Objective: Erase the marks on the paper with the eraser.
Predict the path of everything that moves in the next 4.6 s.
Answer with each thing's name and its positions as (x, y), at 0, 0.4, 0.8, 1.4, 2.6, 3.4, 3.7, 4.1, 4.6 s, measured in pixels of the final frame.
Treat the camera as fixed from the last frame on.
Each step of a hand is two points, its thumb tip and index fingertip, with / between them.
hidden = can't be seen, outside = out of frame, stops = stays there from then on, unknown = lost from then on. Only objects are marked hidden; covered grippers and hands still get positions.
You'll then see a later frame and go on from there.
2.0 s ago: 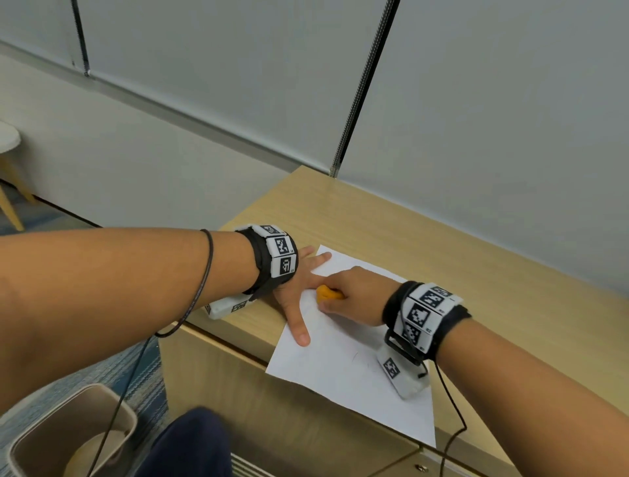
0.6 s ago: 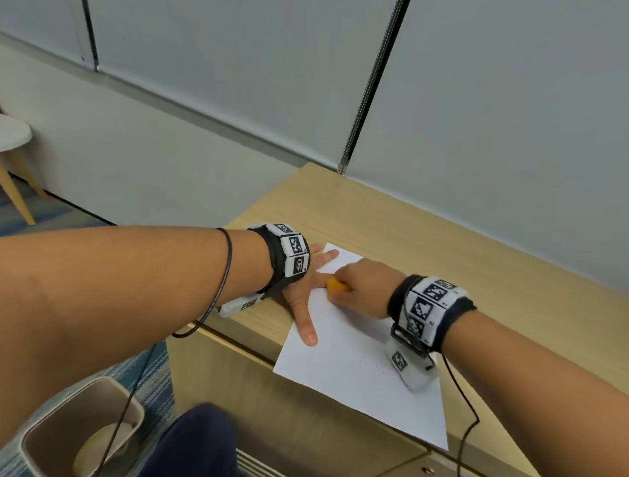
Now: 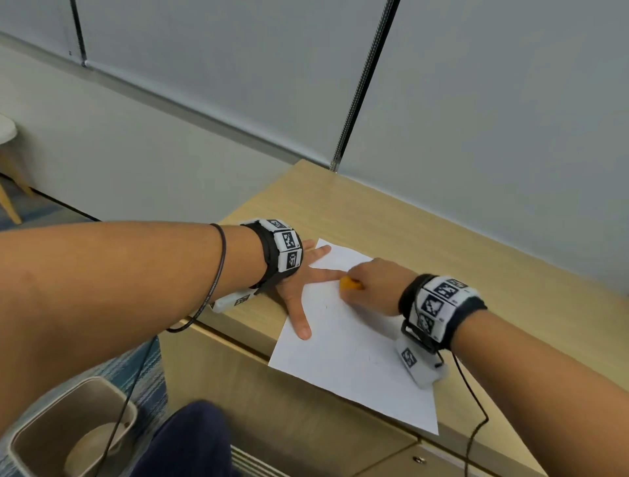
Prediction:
white sheet of paper: (354, 332) (357, 326) (374, 323) (380, 332) (386, 337) (386, 337) (386, 337) (386, 337) (389, 332)
orange eraser: (350, 284) (372, 283) (414, 293) (385, 301) (349, 296) (357, 301) (362, 300) (353, 320) (375, 312)
left hand: (305, 333)/(348, 266) (309, 332)/(345, 265) (342, 338)/(349, 268) (336, 292)/(353, 276) (328, 333)/(356, 282) stops
right hand: (340, 287)/(359, 299) (365, 286)/(385, 293) (403, 297)/(430, 308) (379, 305)/(403, 316) (342, 300)/(354, 311) (349, 305)/(364, 316) (356, 305)/(373, 317) (347, 323)/(371, 333) (369, 317)/(392, 326)

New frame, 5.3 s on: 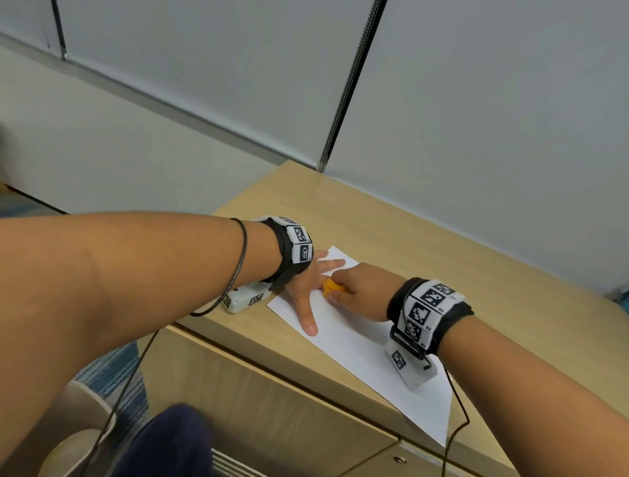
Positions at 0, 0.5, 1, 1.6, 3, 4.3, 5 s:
orange eraser: (332, 286) (331, 288) (347, 314) (372, 309) (344, 303) (349, 275) (346, 276)
left hand: (307, 331)/(344, 282) (308, 330)/(342, 277) (308, 331)/(350, 276) (324, 334)/(344, 279) (319, 339)/(349, 279) (313, 311)/(345, 269) (309, 315)/(347, 268)
right hand: (327, 292)/(337, 300) (325, 295)/(336, 304) (340, 321)/(356, 327) (365, 308)/(388, 325) (337, 300)/(355, 318) (342, 279)/(357, 285) (339, 282)/(354, 290)

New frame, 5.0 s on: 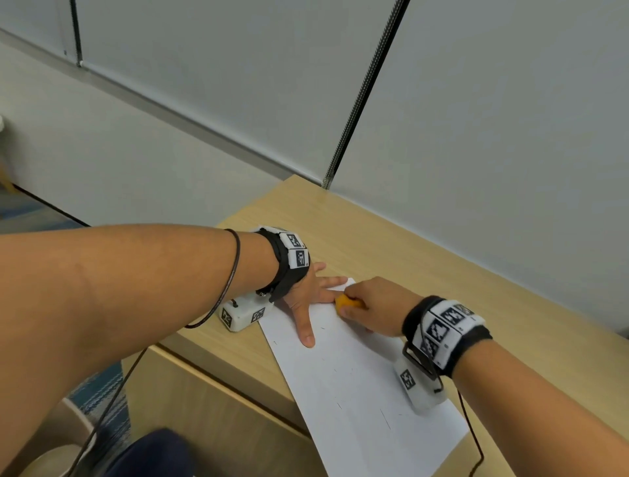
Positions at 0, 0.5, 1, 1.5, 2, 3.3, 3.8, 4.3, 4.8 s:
white sheet of paper: (354, 379) (354, 379) (354, 379) (367, 390) (365, 376) (362, 371) (370, 367) (377, 359) (377, 359)
orange eraser: (347, 302) (350, 313) (357, 341) (391, 340) (342, 329) (361, 320) (373, 328) (358, 331) (348, 332)
left hand: (306, 343)/(349, 293) (305, 342)/(351, 292) (306, 342)/(350, 291) (335, 379)/(322, 303) (323, 356)/(357, 306) (320, 366)/(353, 305) (314, 360)/(350, 310) (317, 369)/(361, 315) (312, 373)/(360, 313)
right hand: (340, 309)/(356, 318) (343, 319)/(364, 328) (351, 346)/(374, 352) (383, 335)/(401, 355) (335, 329)/(350, 343) (353, 318)/(373, 339) (367, 332)/(380, 340) (352, 332)/(367, 341) (343, 330)/(361, 347)

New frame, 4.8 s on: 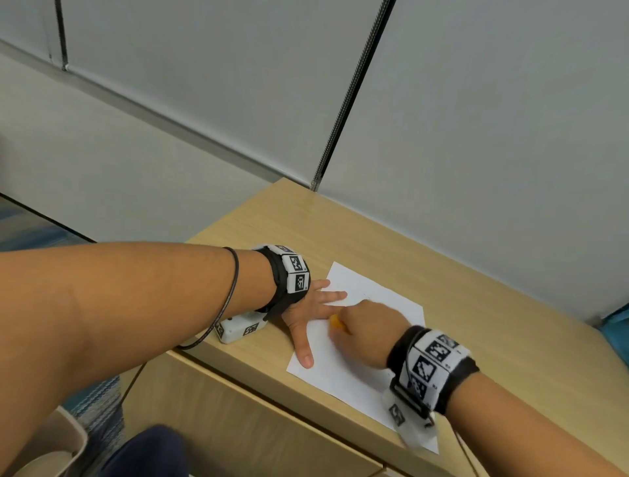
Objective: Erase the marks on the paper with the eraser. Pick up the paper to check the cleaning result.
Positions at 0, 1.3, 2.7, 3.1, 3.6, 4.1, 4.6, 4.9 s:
white sheet of paper: (360, 346) (360, 346) (323, 366) (292, 371) (258, 398) (174, 429) (184, 414) (170, 430)
orange eraser: (336, 322) (428, 319) (508, 414) stops
left hand: (304, 361)/(348, 306) (315, 369)/(349, 305) (275, 385)/(266, 332) (201, 351)/(195, 300) (149, 416)/(186, 335) (30, 422)/(77, 359) (24, 405)/(65, 348) (16, 410)/(65, 348)
right hand: (332, 320)/(348, 337) (420, 321)/(436, 337) (395, 408)/(383, 388) (384, 420)/(373, 395) (390, 442)/(372, 456) (281, 435)/(266, 408) (293, 435)/(275, 409) (273, 445)/(265, 407)

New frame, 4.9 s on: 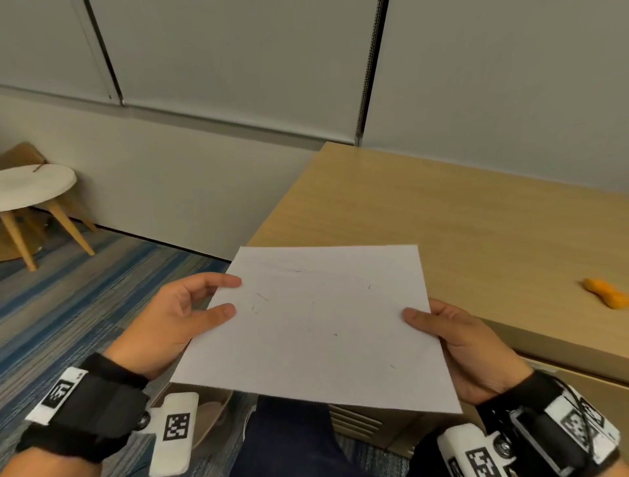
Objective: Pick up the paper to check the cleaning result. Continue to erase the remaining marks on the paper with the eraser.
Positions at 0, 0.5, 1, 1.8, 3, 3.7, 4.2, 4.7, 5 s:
white sheet of paper: (324, 322) (331, 302) (358, 308) (403, 275) (403, 275) (404, 273) (402, 274) (394, 278) (394, 277)
orange eraser: (606, 292) (606, 292) (606, 292) (606, 292) (454, 272) (462, 268) (503, 253) (482, 258) (472, 263)
left hand: (237, 312)/(239, 283) (230, 315)/(237, 275) (267, 315)/(266, 272) (345, 272)/(350, 227) (367, 268)/(357, 233) (369, 267)/(357, 233) (371, 267)/(362, 234) (369, 271)/(351, 237) (376, 252)/(362, 226)
right hand: (400, 321)/(383, 304) (408, 315)/(388, 302) (446, 324)/(419, 308) (619, 281)/(613, 273) (443, 271)/(439, 265) (449, 267)/(450, 261) (495, 256)/(490, 245) (474, 263)/(471, 254) (464, 262)/(460, 259)

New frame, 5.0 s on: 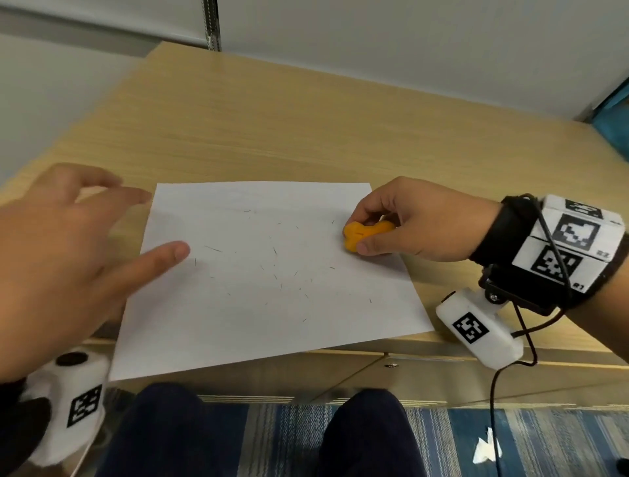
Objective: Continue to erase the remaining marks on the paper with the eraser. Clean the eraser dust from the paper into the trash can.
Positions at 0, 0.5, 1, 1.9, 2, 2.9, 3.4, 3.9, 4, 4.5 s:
orange eraser: (367, 233) (358, 249) (353, 240) (400, 197) (394, 206) (372, 185) (322, 200) (316, 209) (331, 189) (421, 237)
left hand: (191, 263)/(170, 207) (365, 379)/(358, 266) (353, 385)/(358, 268) (357, 398)/(354, 277) (356, 397)/(353, 278) (269, 371)/(273, 240) (296, 333)/(329, 236) (287, 338)/(335, 236) (289, 341)/(333, 236) (295, 305)/(320, 212)
right hand: (351, 245)/(346, 237) (337, 262)/(344, 253) (337, 245)/(349, 243) (387, 196)/(382, 193) (381, 206)/(377, 202) (363, 202)/(357, 188) (312, 199)/(313, 196) (309, 205)/(312, 206) (323, 191)/(326, 192) (408, 230)/(411, 229)

